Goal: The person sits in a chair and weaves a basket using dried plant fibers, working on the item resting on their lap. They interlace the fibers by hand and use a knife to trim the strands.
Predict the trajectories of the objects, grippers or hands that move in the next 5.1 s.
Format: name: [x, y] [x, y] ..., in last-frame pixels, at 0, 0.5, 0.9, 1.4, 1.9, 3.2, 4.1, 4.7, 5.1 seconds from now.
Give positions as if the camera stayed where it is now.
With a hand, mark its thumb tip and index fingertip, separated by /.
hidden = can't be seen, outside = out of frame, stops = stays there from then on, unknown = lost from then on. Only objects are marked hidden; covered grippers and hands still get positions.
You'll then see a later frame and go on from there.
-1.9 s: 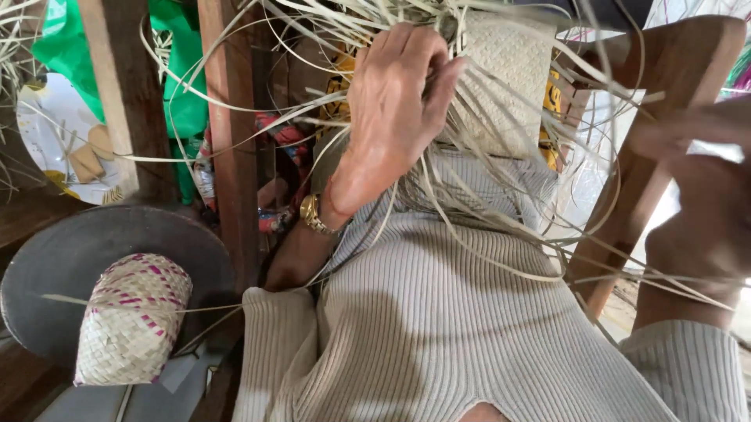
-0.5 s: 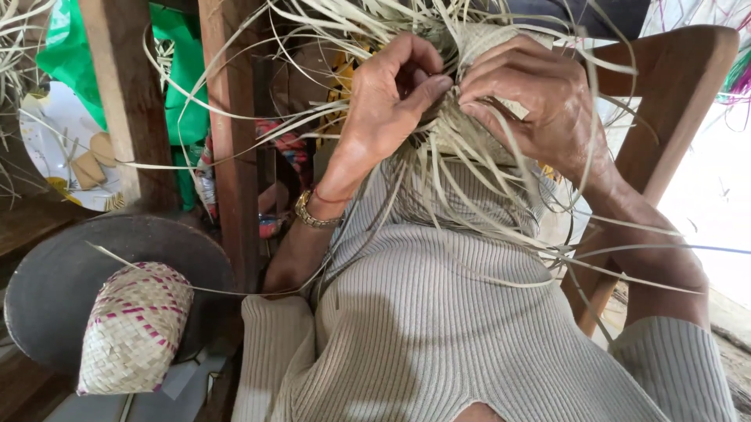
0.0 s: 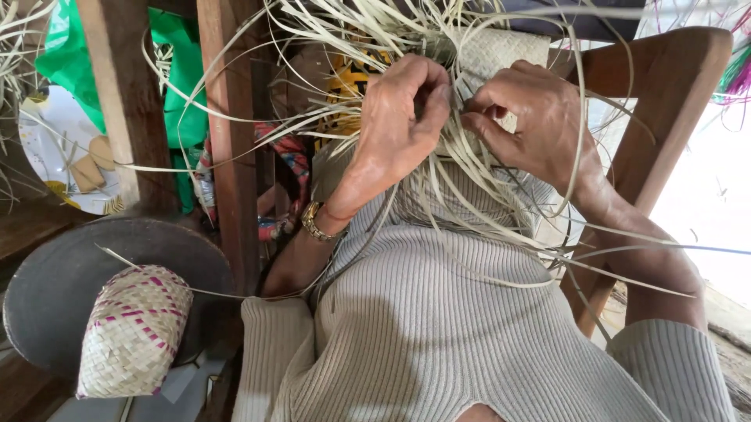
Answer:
partly woven straw basket with loose strands: [483, 73] [481, 92] [488, 88] [487, 88] [489, 88] [494, 91] [512, 79] [538, 31] [494, 45]
left hand: [435, 93]/[442, 97] [435, 99]/[441, 90] [435, 80]/[445, 92] [437, 88]/[449, 92] [440, 87]/[453, 89] [458, 75]/[461, 86] [487, 95]/[477, 115] [492, 116]/[488, 115] [439, 86]/[448, 80]
right hand: [462, 110]/[478, 114] [489, 41]/[477, 64] [459, 78]/[467, 71] [474, 89]/[476, 98] [505, 30]/[494, 34] [467, 52]/[474, 47] [605, 1]/[590, 2] outside/[621, 0] outside/[609, 25]

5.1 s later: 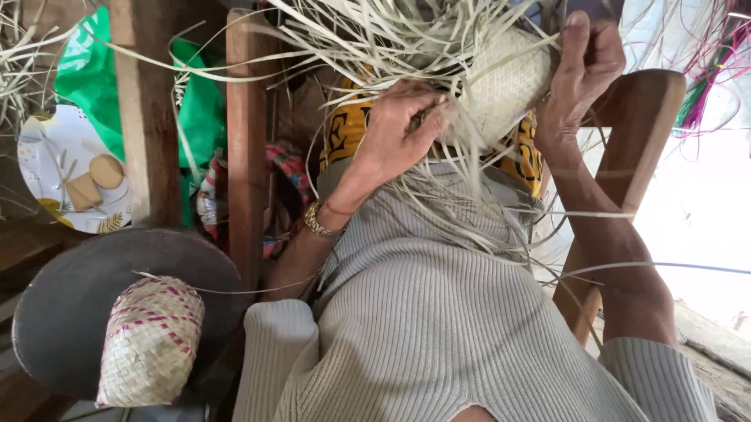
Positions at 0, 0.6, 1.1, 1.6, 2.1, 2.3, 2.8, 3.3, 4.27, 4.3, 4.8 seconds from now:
partly woven straw basket with loose strands: [493, 76] [489, 75] [487, 60] [487, 57] [477, 71] [481, 70] [473, 72] [479, 63] stops
left hand: [448, 109]/[454, 105] [446, 83]/[439, 74] [438, 84]/[428, 87] [418, 93]/[423, 82] [427, 70]/[404, 100] [426, 63]/[437, 71] [410, 91]/[410, 95] [404, 95]/[402, 100] [393, 116]/[395, 115] [393, 117]/[394, 116] [404, 105]/[418, 105]
right hand: [584, 18]/[586, 63] [561, 74]/[555, 87] [446, 86]/[443, 71] [433, 96]/[443, 94] [526, 140]/[519, 110] [458, 102]/[464, 55] [521, 62]/[482, 46] [442, 95]/[446, 89] [418, 104]/[420, 85] [417, 106]/[421, 86] [426, 119]/[420, 110]

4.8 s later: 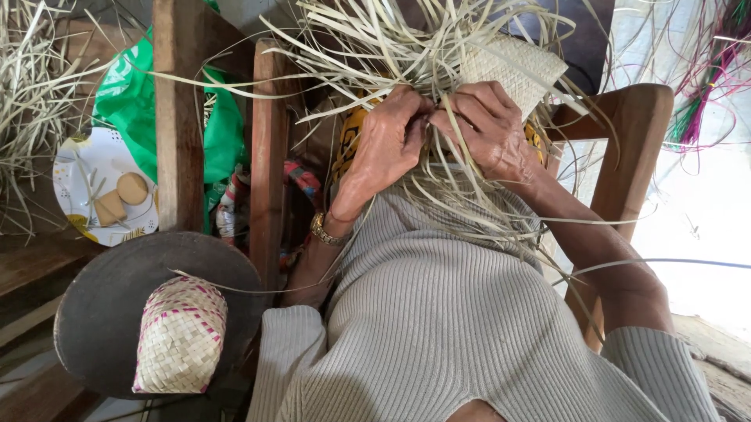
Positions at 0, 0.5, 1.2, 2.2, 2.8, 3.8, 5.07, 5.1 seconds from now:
left hand: [418, 115]/[431, 114] [426, 108]/[427, 108] [427, 113]/[437, 115] [430, 107]/[443, 108] [441, 121]/[442, 118] [442, 112]/[448, 105] stops
right hand: [440, 123]/[434, 117] [448, 131]/[440, 127] [453, 114]/[446, 115] [453, 117]/[454, 122] [458, 108]/[464, 106] [472, 109]/[472, 101] [473, 106]/[471, 110] [475, 108]/[471, 113]

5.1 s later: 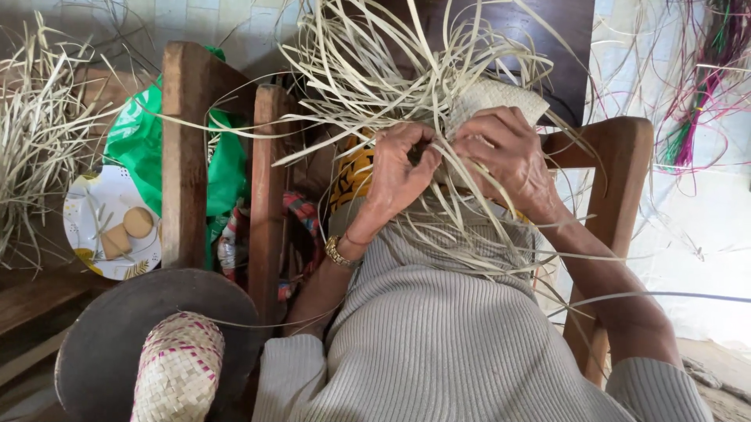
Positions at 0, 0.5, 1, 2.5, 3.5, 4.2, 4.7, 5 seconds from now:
partly woven straw basket with loose strands: [479, 115] [479, 118] [478, 124] [466, 127] [461, 126] stops
left hand: [433, 150]/[436, 145] [435, 140]/[431, 146] [432, 138]/[431, 142] [432, 138]/[425, 134] [421, 135]/[419, 144] [422, 138]/[422, 143] [425, 138]/[422, 160] [427, 140]/[428, 140]
right hand: [459, 145]/[456, 149] [458, 174]/[466, 178] [486, 210]/[469, 199] [435, 139]/[431, 138] [428, 124]/[438, 129] [436, 140]/[439, 147] [667, 96]/[582, 110] [441, 137]/[436, 135]

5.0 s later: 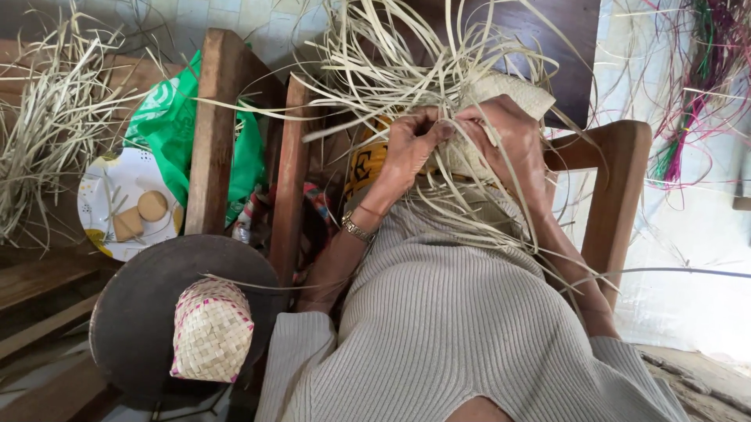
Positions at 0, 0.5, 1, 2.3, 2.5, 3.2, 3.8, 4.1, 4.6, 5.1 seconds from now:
left hand: [451, 125]/[450, 125] [458, 128]/[451, 117] [451, 121]/[446, 115] [439, 129]/[435, 139] [445, 132]/[436, 137] [443, 129]/[438, 132] [434, 133]/[433, 141] [432, 130]/[438, 137] [427, 128]/[437, 136] [430, 129]/[429, 128]
right hand: [466, 119]/[462, 116] [458, 115]/[450, 114] [453, 113]/[454, 111] [470, 124]/[461, 115] [469, 123]/[462, 119] [452, 140]/[449, 142] [438, 165]/[425, 156] [454, 133]/[451, 131] [444, 135]/[445, 141] [447, 137]/[442, 141]

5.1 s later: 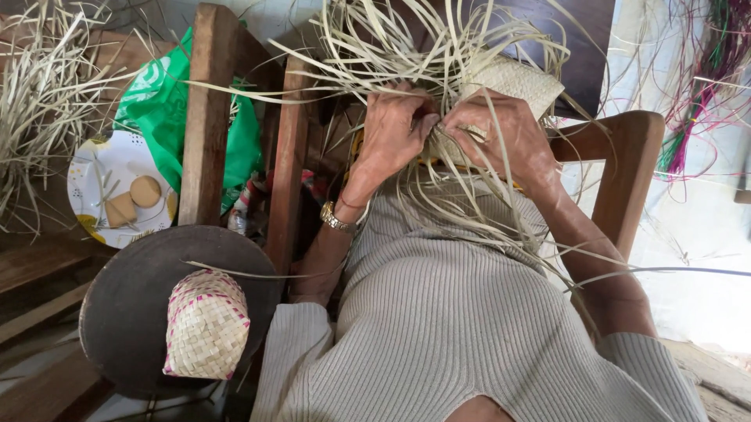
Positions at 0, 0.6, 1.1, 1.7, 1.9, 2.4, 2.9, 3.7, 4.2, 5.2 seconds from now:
partly woven straw basket with loose strands: [493, 96] [495, 97] [494, 98] [498, 103] [498, 104] [500, 98] [498, 102] [501, 102] stops
left hand: [435, 117]/[434, 116] [439, 122]/[443, 131] [444, 123]/[449, 126] [454, 136]/[454, 129] [444, 127]/[452, 119] [451, 118]/[453, 121] [458, 125]/[458, 122] [457, 119]/[464, 123] [467, 124]/[461, 122] [467, 113]/[459, 135]
right hand: [452, 127]/[447, 132] [457, 138]/[459, 140] [458, 141]/[461, 142] [495, 114]/[487, 125] [495, 97]/[481, 94] [465, 140]/[461, 144] [471, 125]/[467, 136] [471, 133]/[471, 134] [482, 120]/[479, 130] [477, 134]/[478, 99]

